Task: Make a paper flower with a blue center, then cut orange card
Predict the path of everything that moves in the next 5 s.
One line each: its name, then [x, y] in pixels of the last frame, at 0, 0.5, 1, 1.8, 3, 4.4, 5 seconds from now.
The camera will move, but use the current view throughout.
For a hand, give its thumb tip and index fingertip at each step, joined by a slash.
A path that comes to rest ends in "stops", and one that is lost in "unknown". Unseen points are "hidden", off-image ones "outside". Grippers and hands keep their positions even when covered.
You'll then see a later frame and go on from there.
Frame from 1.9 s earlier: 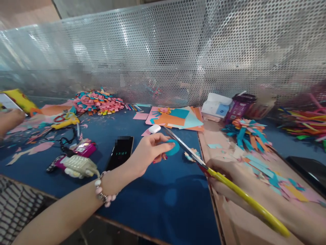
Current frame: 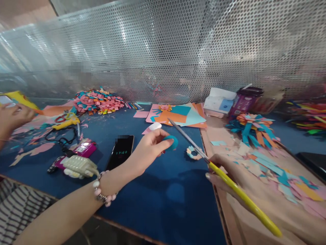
scissors with red and yellow handles: [209, 162] [219, 164] [220, 160] [219, 182] [217, 183] [220, 169] [214, 176]
blue paper circle: [171, 143] [172, 139] [172, 139] [179, 153] [179, 153] [174, 142] [176, 149]
left hand: [175, 139]/[170, 140] [175, 136]/[173, 137] [175, 136]/[170, 138] [180, 147]/[176, 151] [180, 147]/[179, 148] [176, 138]/[172, 142] [180, 146]/[174, 146]
right hand: [206, 172]/[208, 172] [206, 167]/[210, 171] [206, 164]/[203, 155] [207, 179]/[207, 176] [204, 181]/[213, 193] [208, 168]/[208, 166] [202, 176]/[219, 190]

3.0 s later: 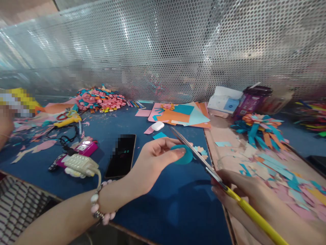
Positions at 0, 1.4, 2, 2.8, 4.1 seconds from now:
scissors with red and yellow handles: [224, 187] [227, 172] [221, 180] [221, 181] hidden
blue paper circle: [183, 154] [177, 142] [179, 150] [178, 150] [176, 145]
left hand: [186, 149]/[184, 149] [181, 138]/[176, 142] [185, 147]/[179, 148] [184, 146]/[177, 146] [181, 142]/[177, 144]
right hand: [211, 185]/[220, 198] [214, 171]/[214, 169] [208, 179]/[227, 195] [211, 181]/[229, 195] unknown

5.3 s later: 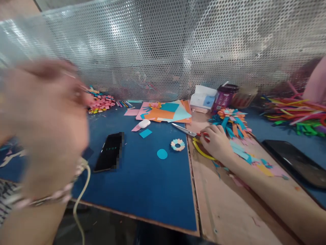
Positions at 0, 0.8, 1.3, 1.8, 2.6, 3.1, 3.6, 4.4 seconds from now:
blue paper circle: [162, 154] [162, 154] [162, 154] [162, 154] [153, 141] [153, 139] [157, 142] [162, 144]
peach and blue paper flower ring: [178, 145] [178, 145] [178, 145] [178, 145] [177, 148] [169, 138] [166, 141] [163, 142]
right hand: [202, 134]/[201, 135] [202, 135]/[200, 136] [202, 136]/[201, 136] [203, 134]/[202, 135] [179, 141]/[178, 143] [173, 132]/[171, 134] [170, 134]/[170, 136] [165, 135]/[167, 138]

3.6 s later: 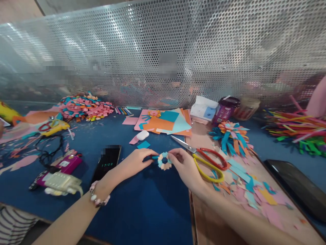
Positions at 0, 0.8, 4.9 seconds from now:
peach and blue paper flower ring: [165, 161] [161, 161] [156, 177]
left hand: [153, 159]/[159, 156] [157, 163]/[163, 154] [168, 122]/[170, 126]

